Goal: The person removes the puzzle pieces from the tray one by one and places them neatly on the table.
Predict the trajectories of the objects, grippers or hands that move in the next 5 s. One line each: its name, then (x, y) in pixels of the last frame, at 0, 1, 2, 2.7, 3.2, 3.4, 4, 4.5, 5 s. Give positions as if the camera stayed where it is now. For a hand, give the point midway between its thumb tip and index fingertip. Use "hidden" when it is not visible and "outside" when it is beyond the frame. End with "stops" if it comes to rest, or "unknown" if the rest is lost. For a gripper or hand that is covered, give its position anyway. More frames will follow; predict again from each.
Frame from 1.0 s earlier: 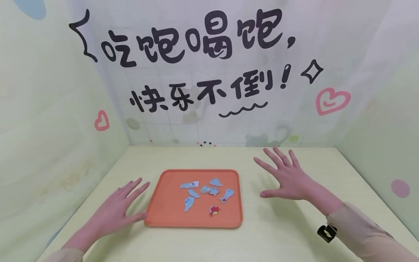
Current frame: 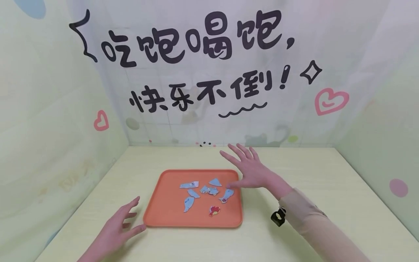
blue triangular puzzle piece: (215, 183) (215, 183) (216, 182) (216, 183) (220, 175) (225, 172) (240, 167) (245, 168) (245, 169)
left hand: (138, 209) (140, 214) (143, 214) (145, 212) stops
right hand: (217, 167) (205, 170) (209, 182) (209, 183) (213, 175) (218, 172) (234, 166) (239, 168) (240, 169)

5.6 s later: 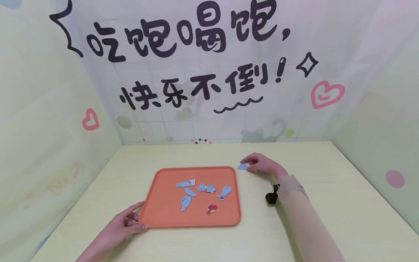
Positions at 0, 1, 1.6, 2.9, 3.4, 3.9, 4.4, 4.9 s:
long blue puzzle piece with red spot: (225, 193) (225, 193) (225, 193) (224, 194) (225, 190) (237, 173) (252, 159) (261, 157)
right hand: (237, 166) (237, 167) (226, 166) (218, 191) (220, 188) (232, 173) (247, 160) (256, 157)

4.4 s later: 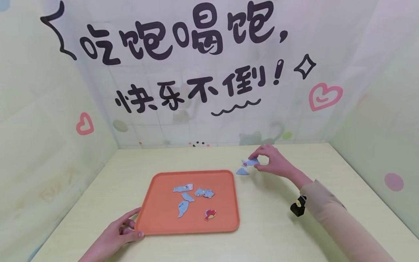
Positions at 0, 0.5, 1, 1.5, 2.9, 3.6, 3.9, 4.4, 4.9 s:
long blue puzzle piece with red spot: (251, 162) (259, 160) (260, 164) (260, 168) stops
right hand: (245, 163) (254, 160) (254, 163) (253, 168) (255, 170) (253, 170) (245, 168) (221, 177) (204, 194)

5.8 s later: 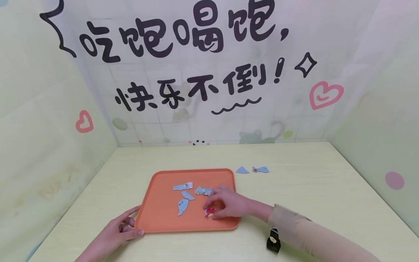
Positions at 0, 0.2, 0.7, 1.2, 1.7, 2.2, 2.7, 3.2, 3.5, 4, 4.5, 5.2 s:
red and yellow puzzle piece: (210, 213) (210, 212) (211, 212) (213, 206) (219, 194) (235, 176) (255, 161) (271, 159) (276, 159) (279, 164) (279, 167) (279, 168)
right hand: (200, 213) (201, 214) (202, 213) (205, 206) (212, 194) (226, 176) (247, 162) (262, 158) (267, 158) (270, 164) (269, 167) (270, 169)

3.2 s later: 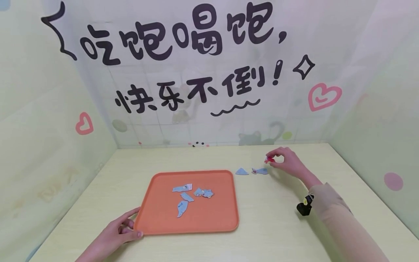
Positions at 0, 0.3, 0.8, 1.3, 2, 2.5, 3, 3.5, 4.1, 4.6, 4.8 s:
red and yellow puzzle piece: (270, 160) (275, 160) (278, 166) (278, 168) stops
right hand: (261, 159) (266, 159) (269, 165) (269, 168) (269, 170) (269, 169) (267, 169) (244, 161) (214, 166) (200, 182) (199, 187)

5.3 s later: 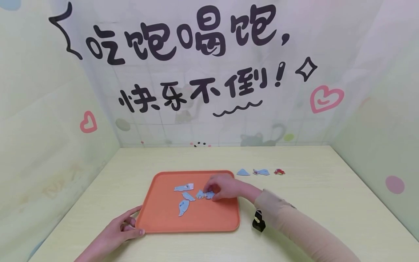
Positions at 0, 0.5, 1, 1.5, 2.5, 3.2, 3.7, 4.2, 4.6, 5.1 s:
small jagged blue puzzle piece: (209, 195) (211, 194) (215, 190) (231, 178) (276, 163) (291, 167) (293, 170) stops
right hand: (201, 195) (203, 195) (206, 190) (222, 178) (266, 163) (282, 166) (283, 170) stops

